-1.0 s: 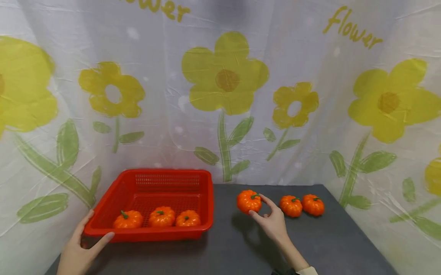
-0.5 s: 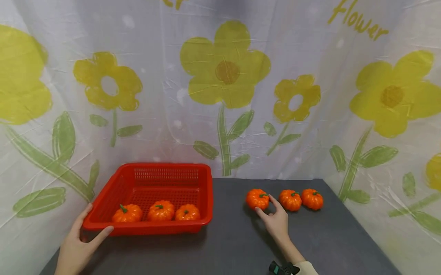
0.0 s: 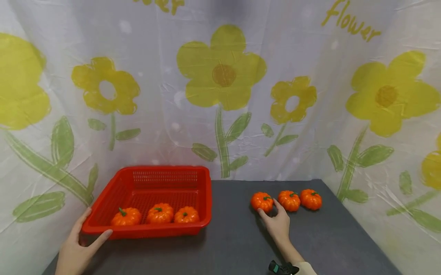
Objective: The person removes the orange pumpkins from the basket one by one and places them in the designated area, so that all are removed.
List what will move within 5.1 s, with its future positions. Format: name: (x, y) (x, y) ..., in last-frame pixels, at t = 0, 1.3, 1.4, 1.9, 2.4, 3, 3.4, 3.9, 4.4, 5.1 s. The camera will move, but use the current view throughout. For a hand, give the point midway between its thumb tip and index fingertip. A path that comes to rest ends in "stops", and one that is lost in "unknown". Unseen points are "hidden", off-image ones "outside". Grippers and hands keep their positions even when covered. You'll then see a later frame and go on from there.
right hand: (262, 203) (267, 203) (267, 203) (267, 203) (269, 201) (254, 191) (226, 183) (185, 188) (174, 209) (182, 215)

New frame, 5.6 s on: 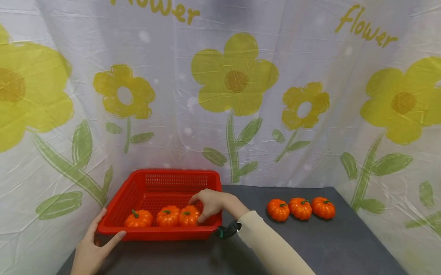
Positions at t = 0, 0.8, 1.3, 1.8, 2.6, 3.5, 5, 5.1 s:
small orange pumpkin: (190, 216) (194, 200) (205, 195) (225, 194) (242, 203) (253, 208) stops
right hand: (189, 213) (193, 197) (206, 193) (225, 192) (241, 201) (252, 207) stops

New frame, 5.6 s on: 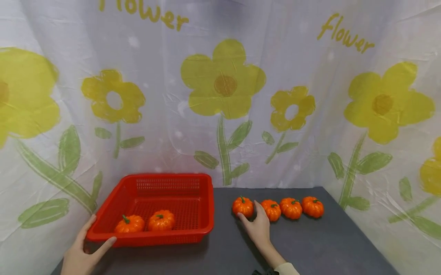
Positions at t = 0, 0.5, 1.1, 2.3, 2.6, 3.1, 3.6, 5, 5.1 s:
small orange pumpkin: (161, 222) (161, 222) (161, 222) (161, 222) (161, 222) (161, 222) (160, 222) (160, 214) (158, 213)
right hand: (242, 206) (236, 196) (210, 190) (167, 190) (163, 193) (156, 205) (156, 215) (157, 212) (157, 211)

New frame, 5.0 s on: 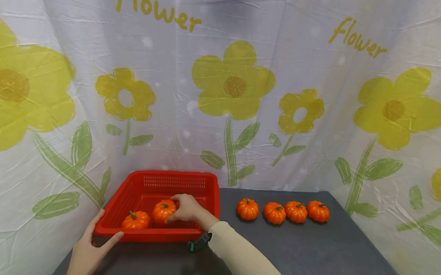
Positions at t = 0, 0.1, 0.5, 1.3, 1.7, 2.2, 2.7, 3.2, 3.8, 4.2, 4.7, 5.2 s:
small orange pumpkin: (165, 212) (164, 210) (165, 204) (175, 200) (195, 198) (219, 201) (245, 208) (267, 219) (307, 226) (331, 230) (336, 232) (335, 232)
right hand: (164, 210) (163, 208) (164, 202) (173, 198) (194, 196) (219, 199) (244, 208) (265, 218) (305, 226) (329, 229) (336, 232) (335, 231)

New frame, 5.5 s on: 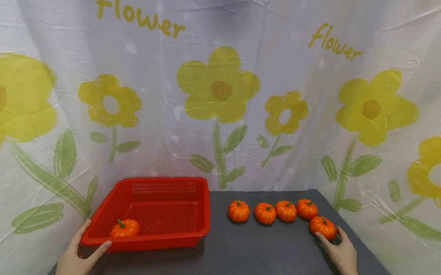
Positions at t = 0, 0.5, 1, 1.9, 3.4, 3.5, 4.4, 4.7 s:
small orange pumpkin: (125, 229) (125, 229) (125, 229) (125, 229) hidden hidden (136, 214) (146, 208)
right hand: (324, 229) (328, 226) (286, 206) (174, 195) unknown

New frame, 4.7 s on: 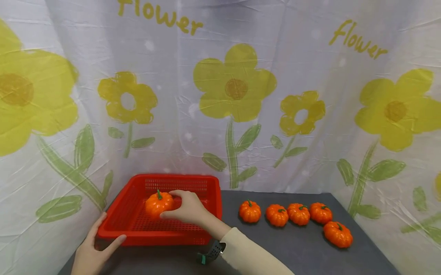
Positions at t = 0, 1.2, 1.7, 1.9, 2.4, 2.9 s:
small orange pumpkin: (159, 205) (251, 210) (289, 220) (298, 224) (306, 231) (308, 231)
right hand: (161, 204) (252, 211) (288, 221) (296, 226) (305, 231) (309, 232)

